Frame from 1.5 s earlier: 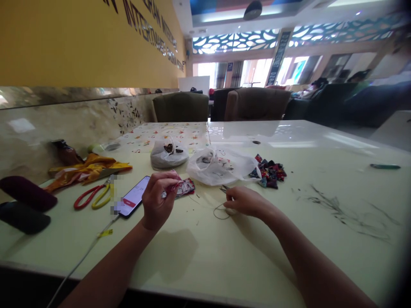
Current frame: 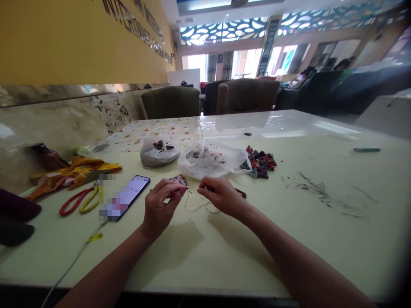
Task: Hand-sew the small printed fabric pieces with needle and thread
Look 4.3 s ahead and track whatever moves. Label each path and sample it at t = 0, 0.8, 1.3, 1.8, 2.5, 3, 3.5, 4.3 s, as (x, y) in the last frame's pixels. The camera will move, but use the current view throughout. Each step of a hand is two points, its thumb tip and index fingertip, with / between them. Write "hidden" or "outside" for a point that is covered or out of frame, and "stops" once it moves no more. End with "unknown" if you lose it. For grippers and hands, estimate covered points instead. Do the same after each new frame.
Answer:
small pink printed fabric piece: (179, 191) (187, 200) (184, 197) (185, 198) (186, 198) (183, 196) stops
sewing needle with thread: (196, 191) (192, 195) (191, 194) (190, 196) (191, 196) (192, 192) stops
left hand: (183, 191)/(186, 189) (194, 197)/(193, 202) (187, 196)/(188, 197) (185, 199)/(188, 199) (186, 199)/(192, 197) (189, 191)/(188, 196) stops
right hand: (199, 190)/(203, 195) (192, 195)/(195, 200) (193, 191)/(195, 194) (189, 194)/(194, 200) (191, 195)/(195, 199) (196, 191)/(198, 197) stops

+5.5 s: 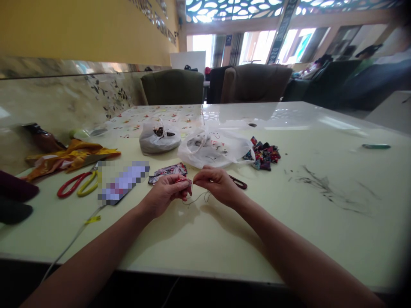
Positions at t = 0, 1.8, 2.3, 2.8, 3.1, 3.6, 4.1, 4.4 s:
small pink printed fabric piece: (185, 185) (176, 173) (166, 172) (173, 172) (176, 175) (181, 182) stops
sewing needle with thread: (192, 182) (268, 149) (292, 154) (317, 158) (188, 173) (191, 179) stops
left hand: (191, 183)/(190, 187) (178, 171)/(177, 176) (171, 167)/(170, 170) (175, 166)/(173, 168) (180, 172)/(179, 174) (186, 176)/(186, 179) (188, 177)/(187, 180) (189, 177)/(188, 181)
right hand: (195, 181)/(193, 186) (307, 129)/(312, 136) unknown

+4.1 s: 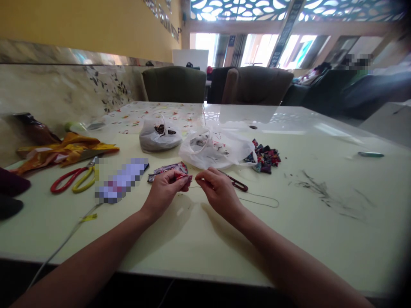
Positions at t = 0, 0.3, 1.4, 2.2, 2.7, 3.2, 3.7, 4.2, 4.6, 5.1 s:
small pink printed fabric piece: (185, 182) (185, 184) (188, 185) (179, 177) (176, 175) (179, 176) (185, 180) (194, 184) (197, 185) (198, 185)
sewing needle with thread: (194, 179) (195, 179) (191, 182) hidden hidden (302, 174) (198, 184) (203, 185) stops
left hand: (191, 177)/(189, 180) (191, 177)/(190, 182) (197, 184)/(193, 186) (185, 174)/(184, 178) (181, 169)/(179, 174) (184, 171)/(183, 174) (190, 183)/(191, 186) (193, 188)/(199, 188) (194, 192)/(201, 192) (195, 192)/(203, 192)

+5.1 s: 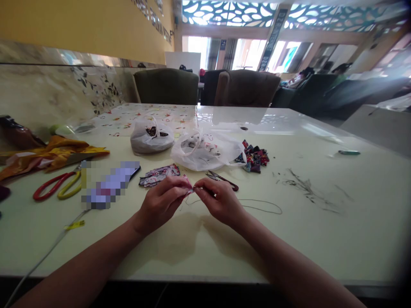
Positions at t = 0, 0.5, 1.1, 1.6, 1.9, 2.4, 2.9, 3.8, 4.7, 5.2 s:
small pink printed fabric piece: (187, 187) (188, 189) (184, 188) (185, 192) (184, 192) (184, 191) (183, 192) (184, 192) (184, 193) (185, 198)
sewing needle with thread: (193, 188) (193, 189) (191, 189) (200, 180) (194, 186) (194, 186) (193, 186) stops
left hand: (185, 194)/(193, 193) (186, 195)/(193, 195) (188, 190)/(185, 191) (189, 185)/(187, 190) (186, 184)/(186, 184) (186, 185)/(186, 183) (187, 185)/(187, 185) (187, 184)/(187, 186) (187, 186)/(187, 187) (191, 190)/(189, 196)
right hand: (196, 190)/(194, 194) (198, 192)/(197, 196) (194, 189)/(194, 185) (200, 182)/(198, 187) (198, 185)/(195, 191) (198, 186)/(195, 192) (197, 188)/(195, 194) (196, 188)/(194, 193) stops

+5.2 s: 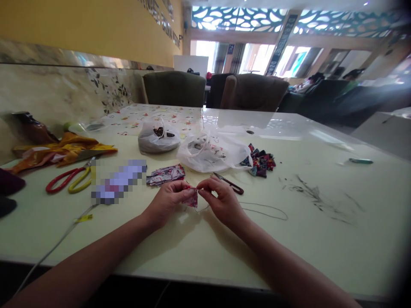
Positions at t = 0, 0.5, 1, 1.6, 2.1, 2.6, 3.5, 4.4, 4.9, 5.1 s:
small pink printed fabric piece: (191, 198) (190, 199) (187, 195) (184, 190) (181, 187) (189, 190) (189, 192) (189, 191) (191, 194) (192, 195)
sewing needle with thread: (197, 189) (194, 194) (190, 193) (243, 159) (304, 154) (197, 200) (268, 167) (238, 164) (200, 187) (200, 190)
left hand: (197, 190)/(195, 196) (198, 196)/(194, 199) (194, 199)/(193, 204) (188, 182)/(185, 185) (187, 181)/(184, 183) (192, 185)/(190, 186) (193, 186)/(190, 188) (193, 185)/(190, 186) (195, 188)/(193, 188) (196, 189)/(194, 189)
right hand: (200, 190)/(198, 192) (198, 194)/(196, 197) (196, 195)/(190, 201) (270, 151)/(273, 152) (327, 152)/(333, 152) (197, 197)/(199, 200) (278, 154)/(285, 161) (239, 163)/(240, 166) (203, 190)/(200, 189) (202, 192)/(200, 195)

